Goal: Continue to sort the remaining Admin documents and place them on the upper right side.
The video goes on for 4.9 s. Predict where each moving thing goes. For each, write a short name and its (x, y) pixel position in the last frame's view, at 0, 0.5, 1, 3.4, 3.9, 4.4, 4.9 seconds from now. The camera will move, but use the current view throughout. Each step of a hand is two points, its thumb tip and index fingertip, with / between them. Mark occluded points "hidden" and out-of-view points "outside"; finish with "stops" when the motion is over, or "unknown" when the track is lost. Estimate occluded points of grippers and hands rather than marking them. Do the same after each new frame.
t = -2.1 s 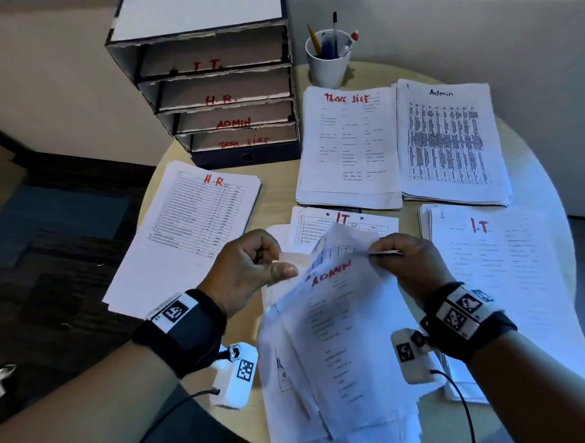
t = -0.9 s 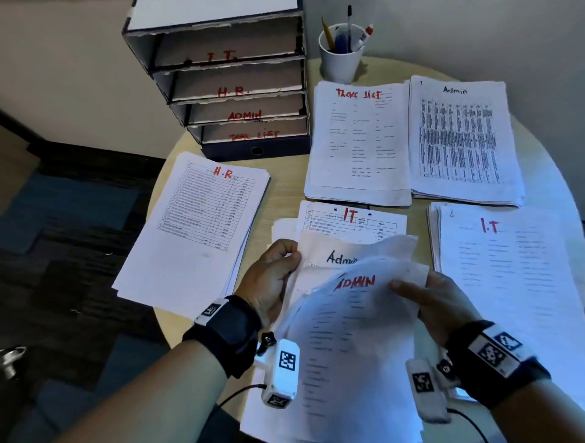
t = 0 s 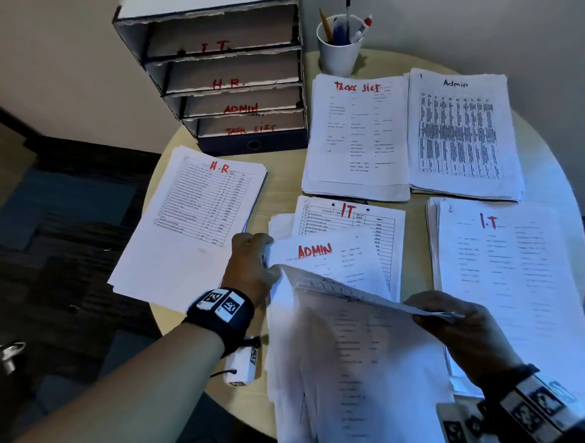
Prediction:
sheaf of Admin documents: (366, 361) (367, 361) (363, 348) hidden (363, 365) (356, 319) (338, 323)
left hand: (277, 271)/(273, 243) (278, 265)/(278, 249) (275, 254)/(286, 254) unknown
right hand: (413, 320)/(410, 313) (408, 325)/(404, 317) (406, 301)/(405, 288) unknown

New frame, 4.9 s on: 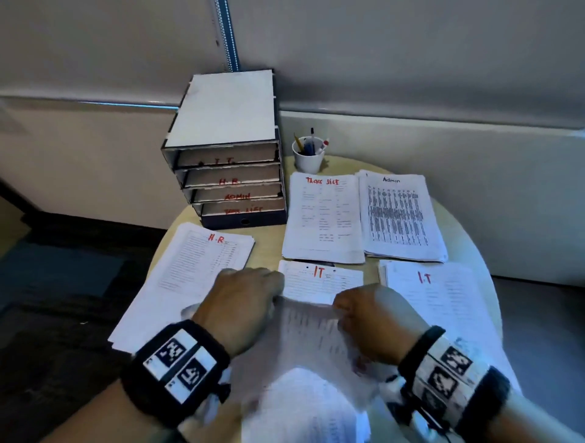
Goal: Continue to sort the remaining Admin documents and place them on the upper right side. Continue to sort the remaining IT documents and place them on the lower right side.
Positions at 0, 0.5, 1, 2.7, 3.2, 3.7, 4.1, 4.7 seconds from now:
sheaf of Admin documents: (306, 347) (293, 223) (315, 301) (421, 287) (403, 202) (400, 212) stops
sheaf of IT documents: (318, 283) (318, 283) (318, 283) (318, 283) (318, 283) (318, 283) (318, 283) (280, 342)
left hand: (272, 294)/(276, 298) (261, 252)/(258, 233) (277, 291)/(266, 256) unknown
right hand: (343, 315)/(351, 321) (361, 286)/(366, 283) (346, 307)/(358, 284) (458, 254)/(471, 261) (438, 220)/(433, 224) (430, 221)/(447, 213) (327, 392)/(321, 364) (347, 359)/(349, 352)

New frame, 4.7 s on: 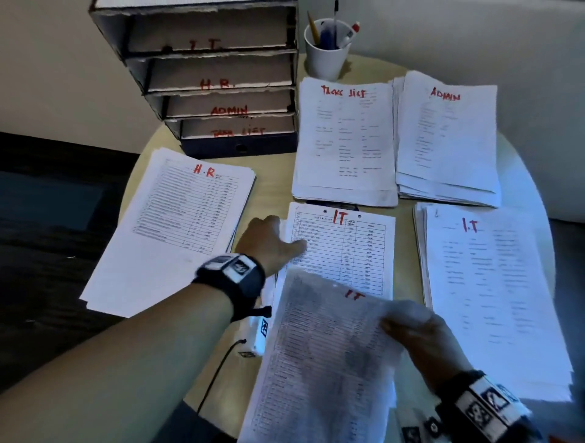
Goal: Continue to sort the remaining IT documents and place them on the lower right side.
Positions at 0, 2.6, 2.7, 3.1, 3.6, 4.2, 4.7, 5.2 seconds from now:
sheaf of IT documents: (324, 365) (361, 367) (356, 361) (371, 346) hidden hidden hidden hidden
left hand: (306, 246)/(281, 229) (314, 316)/(331, 304) (309, 305)/(326, 290) (289, 255)/(275, 222) unknown

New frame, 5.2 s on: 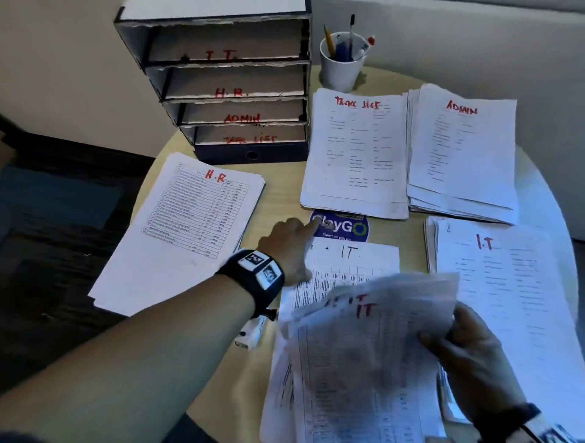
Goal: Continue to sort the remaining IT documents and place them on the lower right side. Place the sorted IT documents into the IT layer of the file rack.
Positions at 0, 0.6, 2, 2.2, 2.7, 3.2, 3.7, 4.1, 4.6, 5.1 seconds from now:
sheaf of IT documents: hidden (341, 339) (352, 193) (423, 165) (361, 289) (359, 275) (272, 290) (525, 374) (483, 321) (491, 333)
thick stack of I.T. documents: (512, 311) (512, 311) (512, 311) (512, 311) (512, 311) (512, 311) (512, 311) (512, 311) (512, 311) (520, 348)

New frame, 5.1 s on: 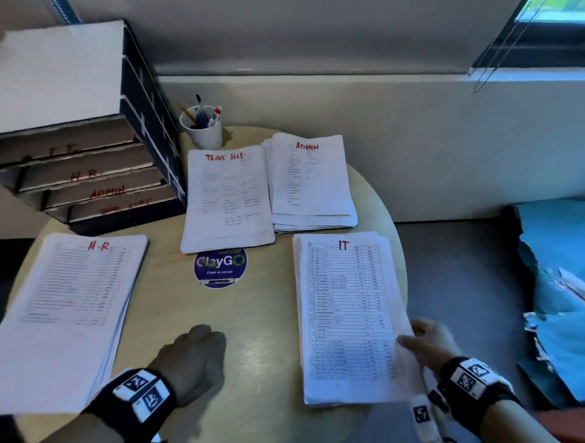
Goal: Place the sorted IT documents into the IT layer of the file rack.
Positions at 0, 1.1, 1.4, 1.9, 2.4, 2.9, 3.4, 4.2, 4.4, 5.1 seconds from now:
sheaf of IT documents: (352, 315) (197, 279) (169, 255) (179, 311) (189, 270) (195, 309) (194, 345) (193, 253) (203, 249) (216, 307)
thick stack of I.T. documents: (352, 320) (182, 284) (167, 256) (159, 322) (167, 280) (172, 323) (162, 367) (181, 259) (188, 256) (174, 327)
left hand: (215, 374)/(223, 332) (149, 312)/(154, 298) (102, 313)/(109, 264) (141, 305)/(135, 280) (110, 278)/(126, 256) (108, 325)/(112, 311) (117, 371)/(127, 340) (132, 313)/(145, 275) (149, 300)/(143, 282) (175, 328)/(168, 302)
right hand: (401, 341)/(400, 332) (237, 312)/(243, 286) (226, 303)/(232, 282) (218, 311)/(221, 294) (259, 320)/(260, 295) (281, 315)/(289, 316) (286, 343)/(283, 331) (240, 306)/(235, 296) (249, 297)/(242, 298) (249, 319)/(241, 314)

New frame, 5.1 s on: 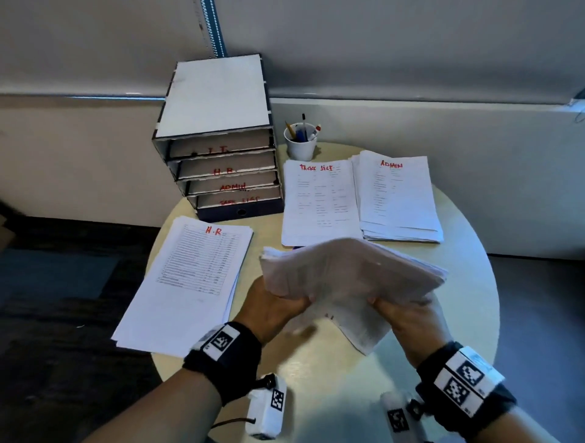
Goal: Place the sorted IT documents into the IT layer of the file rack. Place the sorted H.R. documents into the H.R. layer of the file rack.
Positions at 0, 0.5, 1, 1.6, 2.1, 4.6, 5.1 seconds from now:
sheaf of IT documents: (347, 283) (276, 251) (235, 228) (247, 216) (243, 210) (222, 145) (222, 145)
thick stack of I.T. documents: (347, 283) (276, 251) (235, 228) (247, 216) (243, 210) (222, 148) (222, 148)
left hand: (311, 296)/(312, 273) (233, 226)/(238, 211) (180, 197)/(188, 184) (189, 208)/(197, 189) (184, 195)/(187, 172) unknown
right hand: (371, 300)/(372, 291) (331, 303)/(326, 291) (271, 263)/(271, 254) (274, 246)/(284, 236) (284, 242)/(284, 233) unknown

